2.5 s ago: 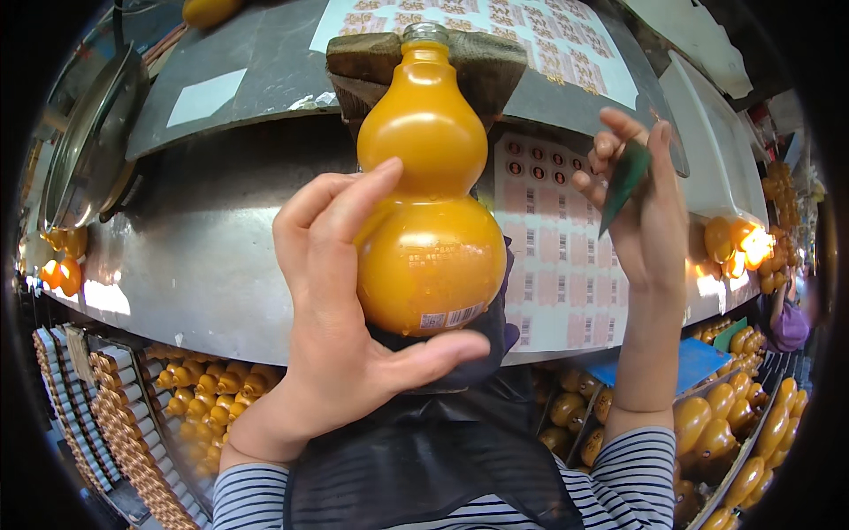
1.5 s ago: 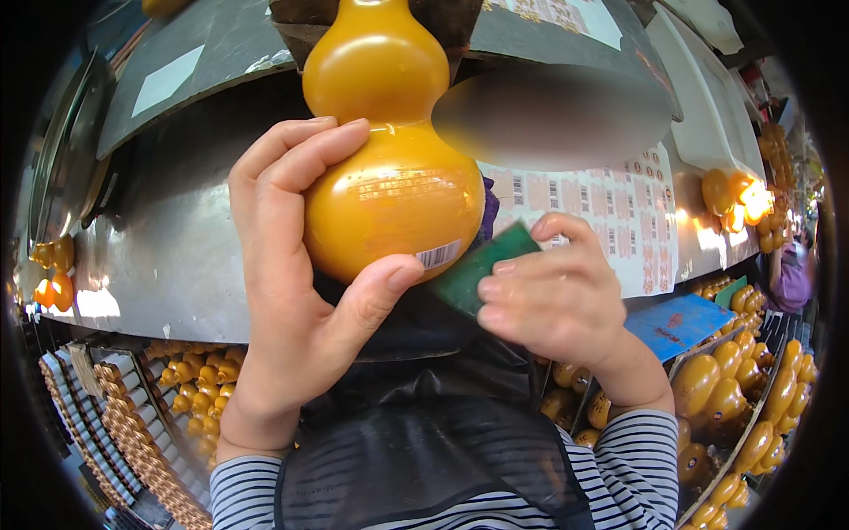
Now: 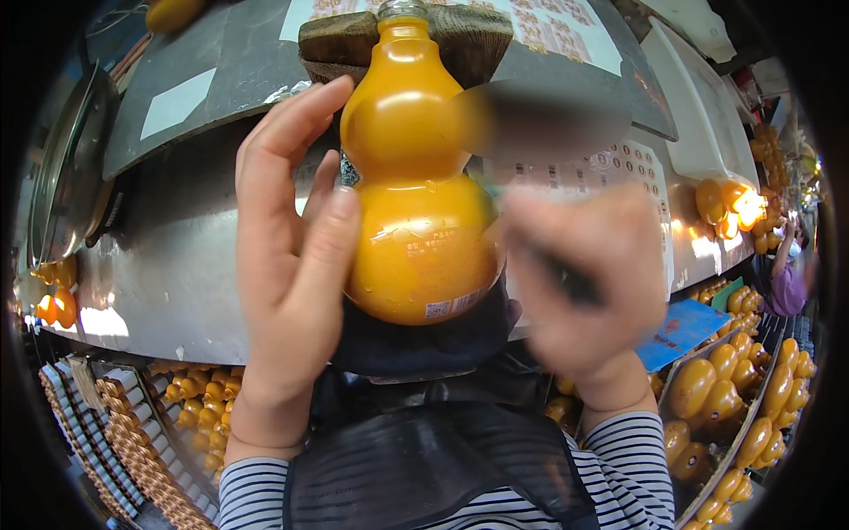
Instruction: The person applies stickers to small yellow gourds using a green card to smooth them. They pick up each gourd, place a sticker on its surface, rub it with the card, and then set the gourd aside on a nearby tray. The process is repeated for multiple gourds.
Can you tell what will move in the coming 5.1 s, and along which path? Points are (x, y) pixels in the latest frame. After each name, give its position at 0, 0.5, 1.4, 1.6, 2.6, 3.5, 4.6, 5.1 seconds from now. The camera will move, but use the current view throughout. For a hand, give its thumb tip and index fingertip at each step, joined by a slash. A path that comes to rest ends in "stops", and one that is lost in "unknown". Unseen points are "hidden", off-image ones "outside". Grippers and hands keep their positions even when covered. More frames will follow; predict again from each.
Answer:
yellow gourd-shaped bottle: (414, 183) (417, 178) (419, 192) (420, 192) (388, 191) (403, 190) (449, 379) (449, 391)
green smoothing card: (557, 265) (454, 364) (543, 317) (555, 315) (653, 279) (633, 328) hidden hidden
left hand: (346, 193)/(327, 95) (390, 298)/(355, 186) (398, 319)/(391, 213) (417, 328)/(386, 208) (294, 290)/(266, 206) (400, 309)/(410, 215) (394, 402)/(364, 352) (396, 398)/(364, 340)
right hand: (502, 244)/(506, 206) (485, 381)/(474, 373) (471, 320)/(504, 215) (486, 305)/(512, 220) (655, 219)/(649, 223) (618, 296)/(624, 285) (482, 381)/(510, 291) (487, 388)/(506, 295)

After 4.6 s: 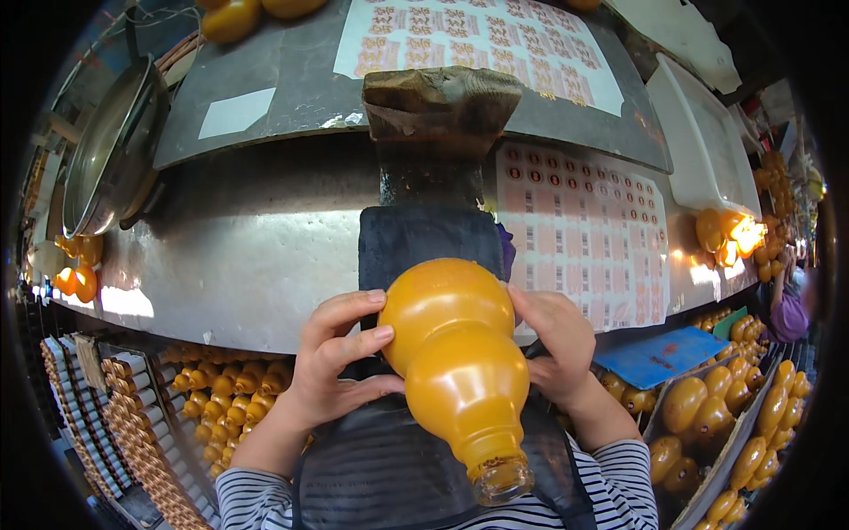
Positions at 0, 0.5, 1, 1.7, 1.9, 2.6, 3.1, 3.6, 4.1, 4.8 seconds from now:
yellow gourd-shaped bottle: (458, 360) (457, 369) (457, 355) (444, 214) stops
green smoothing card: hidden hidden hidden (600, 231) (624, 170) (627, 217) (599, 265) (541, 345) (550, 376) (526, 351)
gold calligraphy sticker: hidden hidden hidden (586, 77) (577, 85) (594, 148) (459, 327) (459, 316) (465, 366) (450, 288)
left hand: (409, 386)/(392, 333) (410, 383)/(392, 324) (409, 383)/(394, 317) (347, 266)/(349, 213) (305, 220)/(329, 198) (403, 296)/(401, 218) (378, 339)/(394, 293) (382, 321)/(380, 301) (452, 389)/(431, 283) (387, 300)/(403, 273)
right hand: (484, 371)/(510, 294) (488, 378)/(506, 297) (491, 376)/(504, 288) (561, 179)/(554, 144) (605, 114)/(595, 93) (607, 169)/(606, 157) (483, 343)/(490, 324) (510, 278)/(514, 256) (479, 373)/(502, 363) (493, 274)/(501, 274)

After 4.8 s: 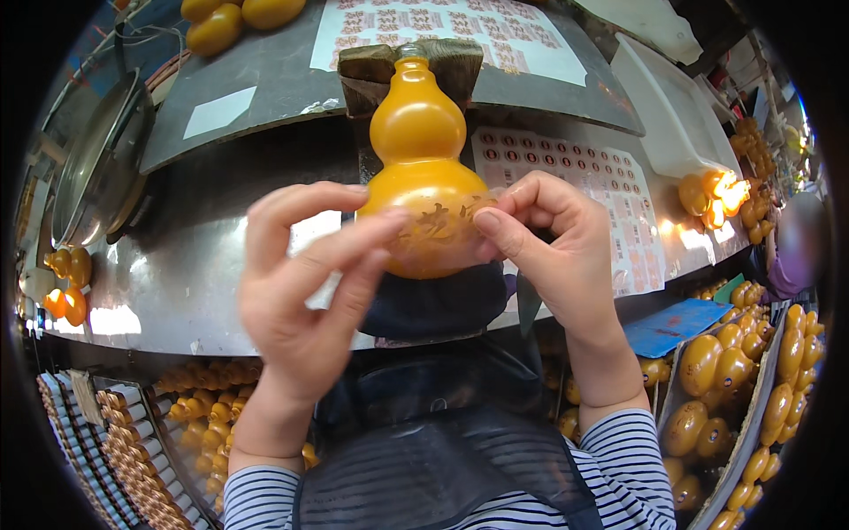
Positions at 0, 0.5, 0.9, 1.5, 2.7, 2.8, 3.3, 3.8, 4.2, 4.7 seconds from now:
green smoothing card: (528, 298) hidden hidden hidden (520, 284) (509, 277) (565, 206) (510, 254) (415, 279) (522, 257)
gold calligraphy sticker: (435, 228) (434, 220) (435, 214) (436, 210) (443, 200) (443, 199) (442, 200) (439, 202) (414, 208) (439, 209)
left hand: (371, 247)/(384, 209) (428, 267)/(415, 194) (427, 246)/(422, 175) (414, 239)/(410, 167) (407, 234)/(401, 164) (415, 234)/(410, 168) (416, 242)/(408, 168) (419, 244)/(407, 171) (394, 227)/(411, 158) (385, 174)/(369, 103)
right hand: (479, 217)/(488, 221) (462, 264)/(469, 202) (460, 255)/(463, 180) (462, 245)/(460, 169) (470, 236)/(466, 154) (459, 237)/(463, 151) (579, 162)/(550, 151) (507, 245)/(532, 228) (419, 323)/(405, 298) (472, 188)/(467, 170)

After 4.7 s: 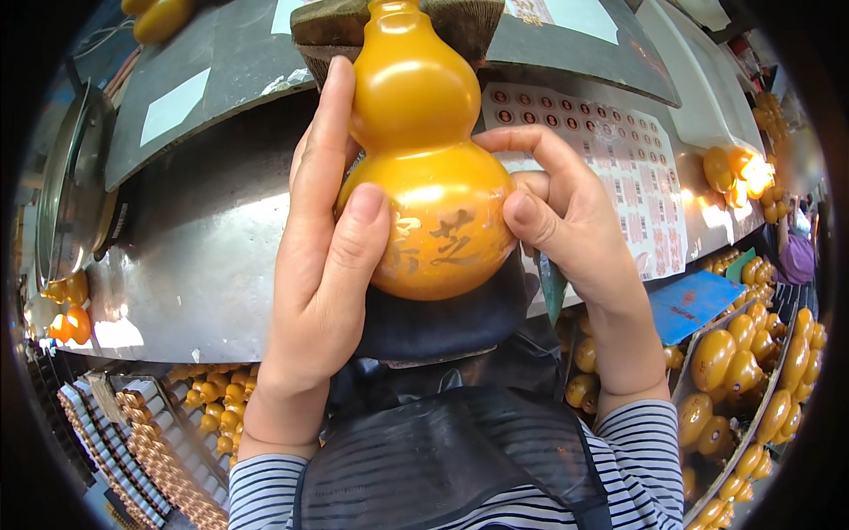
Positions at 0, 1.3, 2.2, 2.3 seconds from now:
green smoothing card: (550, 281) (550, 278) (534, 198) (536, 193)
gold calligraphy sticker: (446, 238) (432, 240) (423, 236) (423, 235)
left hand: (366, 191)/(338, 79) (383, 193)/(335, 83) (443, 255)/(310, 120) (447, 255)/(312, 119)
right hand: (491, 197)/(479, 153) (479, 187)/(467, 159) (504, 185)/(495, 109) (511, 175)/(505, 103)

